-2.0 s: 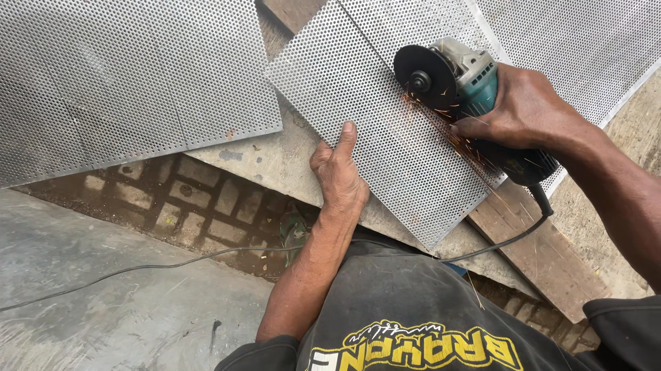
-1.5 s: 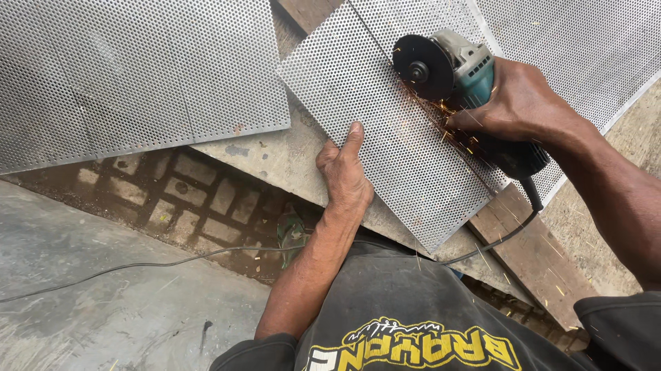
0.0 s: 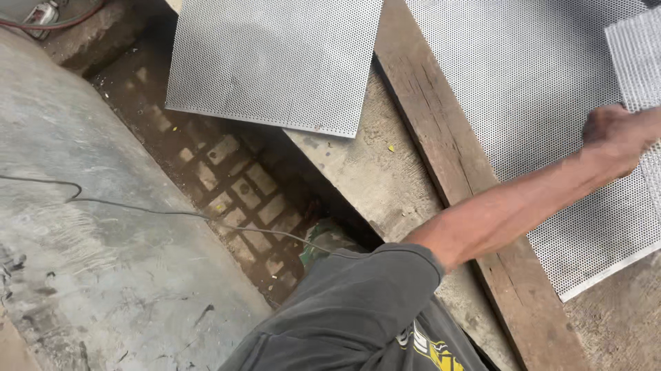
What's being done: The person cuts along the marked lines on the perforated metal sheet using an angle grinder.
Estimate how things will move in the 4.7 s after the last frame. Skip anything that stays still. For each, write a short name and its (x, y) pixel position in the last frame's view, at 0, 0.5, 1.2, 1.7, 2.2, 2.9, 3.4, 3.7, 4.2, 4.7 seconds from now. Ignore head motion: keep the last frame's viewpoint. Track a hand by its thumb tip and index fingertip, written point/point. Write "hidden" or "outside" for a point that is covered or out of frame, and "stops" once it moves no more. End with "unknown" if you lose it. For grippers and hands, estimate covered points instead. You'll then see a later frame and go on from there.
teal angle grinder: hidden hidden (477, 308) (569, 370) outside (529, 248) (524, 251) (522, 249) (520, 247) (517, 244)
narrow perforated metal sheet: (640, 77) (576, 182) stops
wide perforated metal sheet: (274, 57) (274, 57) (246, 47) (305, 108) (350, 136) (367, 149) (369, 159) stops
left hand: (657, 131)/(633, 127) (218, 7)/outside (179, 50)/(136, 52) (234, 141)/(235, 117) (293, 197)/(292, 166) (306, 187)/(281, 184) stops

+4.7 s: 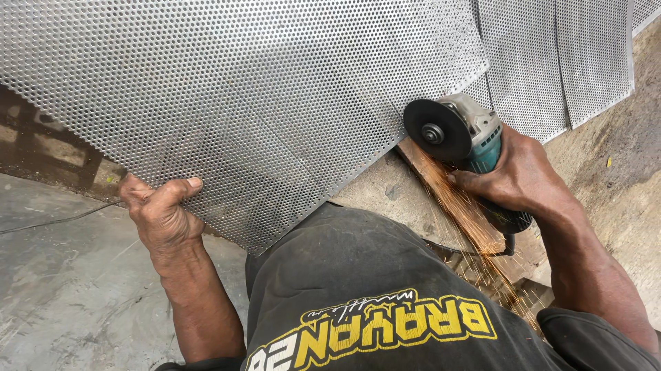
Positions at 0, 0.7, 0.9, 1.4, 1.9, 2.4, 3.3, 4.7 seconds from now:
teal angle grinder: (480, 155) (478, 152) (477, 151) (475, 147) (474, 142) (473, 140) (474, 138) (467, 120)
wide perforated metal sheet: (256, 91) (251, 91) (251, 92) (244, 95) (238, 94) (238, 99) (236, 100) (230, 79)
left hand: (192, 184)/(159, 193) (185, 156)/(157, 190) (185, 155)/(168, 151) (181, 154)/(147, 211) (181, 156)/(145, 210) (181, 156)/(151, 203) (179, 156)/(142, 211) (181, 155)/(156, 139)
right hand: (457, 179)/(466, 135) (454, 177)/(466, 133) (454, 176)/(462, 129) (452, 171)/(464, 115) (450, 170)/(463, 123) (445, 164)/(464, 115) (447, 167)/(464, 119) (437, 152)/(456, 116)

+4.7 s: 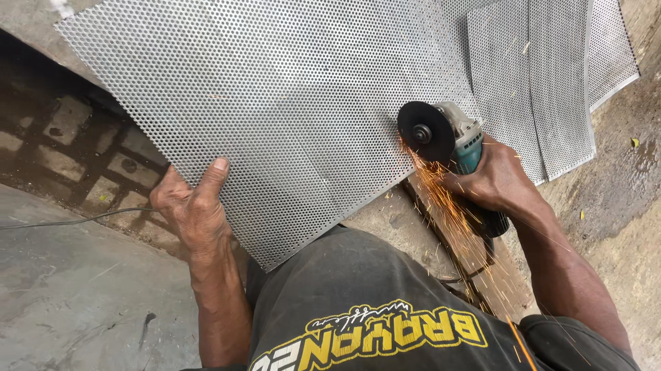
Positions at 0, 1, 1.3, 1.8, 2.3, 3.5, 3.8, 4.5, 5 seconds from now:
teal angle grinder: (465, 158) (462, 147) (460, 143) (458, 142) (457, 130) (453, 123) (451, 117) (449, 109) (447, 103)
wide perforated metal sheet: (279, 103) (285, 94) (292, 90) (309, 91) (307, 90) (308, 90) (309, 90) (307, 86) (307, 85)
left hand: (227, 160)/(207, 145) (226, 155)/(208, 153) (227, 157)/(199, 138) (226, 158)/(211, 161) (226, 158)/(201, 134) (226, 161)/(206, 144) (226, 161)/(207, 143) (226, 159)/(210, 145) (227, 160)/(214, 152)
right hand: (440, 182)/(455, 155) (430, 180)/(454, 149) (439, 170)/(456, 138) (441, 170)/(451, 139) (437, 160)/(451, 121) (434, 153)/(444, 120) (429, 148)/(444, 105) (424, 140)/(442, 109) (427, 135)/(443, 94)

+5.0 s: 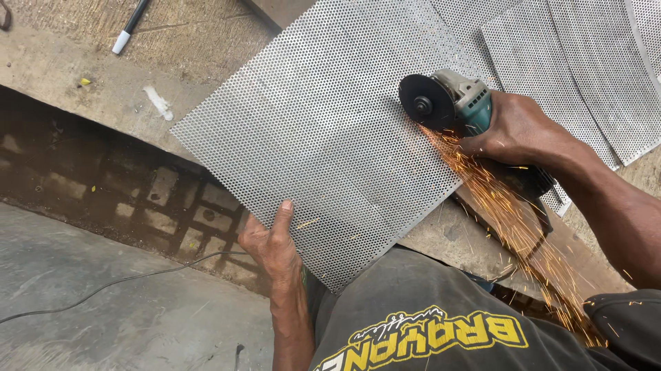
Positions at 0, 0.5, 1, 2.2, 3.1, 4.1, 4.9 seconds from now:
teal angle grinder: (475, 117) (472, 114) (469, 115) (597, 165) (602, 309) (467, 114) (467, 115)
wide perforated metal sheet: (344, 130) (343, 131) (344, 132) (368, 130) (364, 139) (352, 129) (353, 128)
left hand: (289, 202)/(279, 197) (290, 202)/(285, 215) (291, 204)/(285, 207) (292, 200)/(263, 230) (267, 72)/(246, 51) (294, 66)/(265, 66) (293, 68)/(267, 67)
right hand: (461, 150)/(470, 110) (454, 148)/(467, 116) (451, 148)/(463, 115) (570, 177)/(564, 171) (591, 310)/(578, 298) (447, 135)/(468, 109) (446, 137)/(464, 112)

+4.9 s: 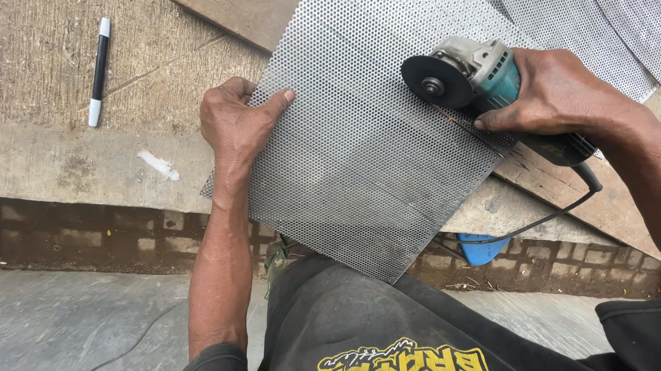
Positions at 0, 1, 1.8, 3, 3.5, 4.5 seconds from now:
teal angle grinder: (499, 93) (486, 82) (478, 72) (463, 59) (453, 52) (437, 42)
wide perforated metal sheet: (370, 134) (368, 134) (359, 132) stops
left hand: (290, 89)/(258, 92) (291, 91)/(259, 93) (291, 91)/(259, 91) (290, 91)/(257, 89) (291, 91)/(258, 114) (288, 90)/(261, 91)
right hand: (481, 125)/(491, 87) (474, 117)/(467, 75) (471, 109)/(467, 53) (453, 98)/(455, 51) (442, 96)/(447, 42) (422, 90)/(432, 41)

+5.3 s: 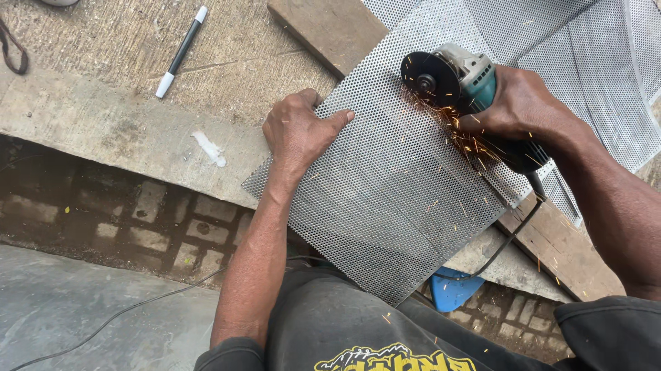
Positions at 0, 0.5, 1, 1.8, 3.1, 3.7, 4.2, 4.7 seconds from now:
teal angle grinder: (478, 93) (475, 90) (470, 85) (465, 76) (467, 75) (460, 70) (458, 64) (452, 57)
left hand: (354, 111)/(324, 105) (355, 111)/(324, 112) (354, 114)/(323, 109) (353, 112)/(321, 116) (352, 113)/(320, 116) (351, 112)/(324, 104) (352, 114)/(318, 122) (352, 114)/(322, 104)
right hand: (463, 128)/(475, 89) (454, 125)/(466, 92) (459, 117)/(467, 80) (445, 112)/(456, 73) (447, 108)/(466, 78) (438, 103)/(454, 71) (435, 97)/(452, 68) (429, 94)/(445, 62)

